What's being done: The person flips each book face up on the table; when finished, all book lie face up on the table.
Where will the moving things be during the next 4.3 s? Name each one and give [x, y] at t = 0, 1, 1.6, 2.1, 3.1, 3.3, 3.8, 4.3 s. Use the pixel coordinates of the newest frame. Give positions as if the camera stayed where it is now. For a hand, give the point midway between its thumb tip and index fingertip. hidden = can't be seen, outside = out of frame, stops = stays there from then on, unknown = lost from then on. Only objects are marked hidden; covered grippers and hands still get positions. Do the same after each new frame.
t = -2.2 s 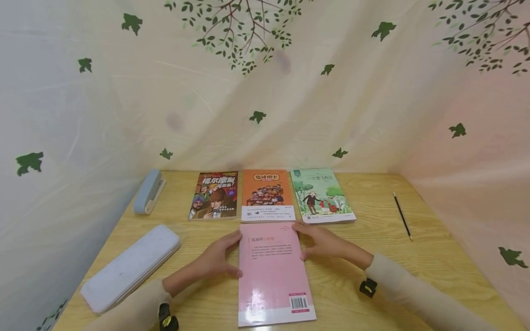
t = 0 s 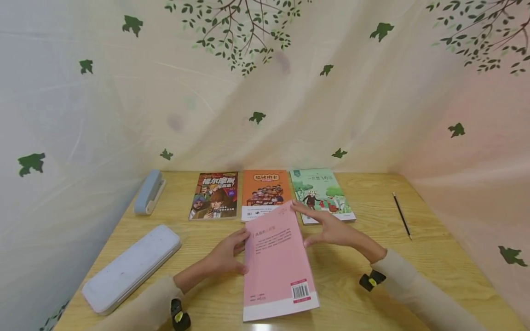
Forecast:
pink book with a crab on the cover: [277, 262] [272, 259] [276, 258] [273, 258] [257, 259] [255, 259] [254, 260] [250, 260]
left hand: [251, 250] [254, 253] [265, 253] [270, 238] [256, 222] [253, 221] [248, 222] [242, 223]
right hand: [298, 226] [285, 218] [280, 215] [274, 213] [258, 213] [256, 218] [253, 228] [254, 233]

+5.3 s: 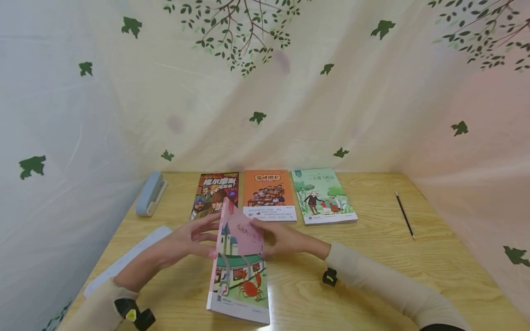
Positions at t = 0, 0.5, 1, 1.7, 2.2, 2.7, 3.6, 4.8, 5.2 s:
pink book with a crab on the cover: [240, 262] [235, 265] [235, 266] [245, 269] [253, 270] [260, 270] [268, 271] stops
left hand: [222, 230] [214, 236] [211, 243] [217, 250] [224, 251] [231, 252] [237, 255] stops
right hand: [256, 238] [256, 241] [259, 242] [270, 243] [277, 242] [283, 242] [289, 241] [290, 240] unknown

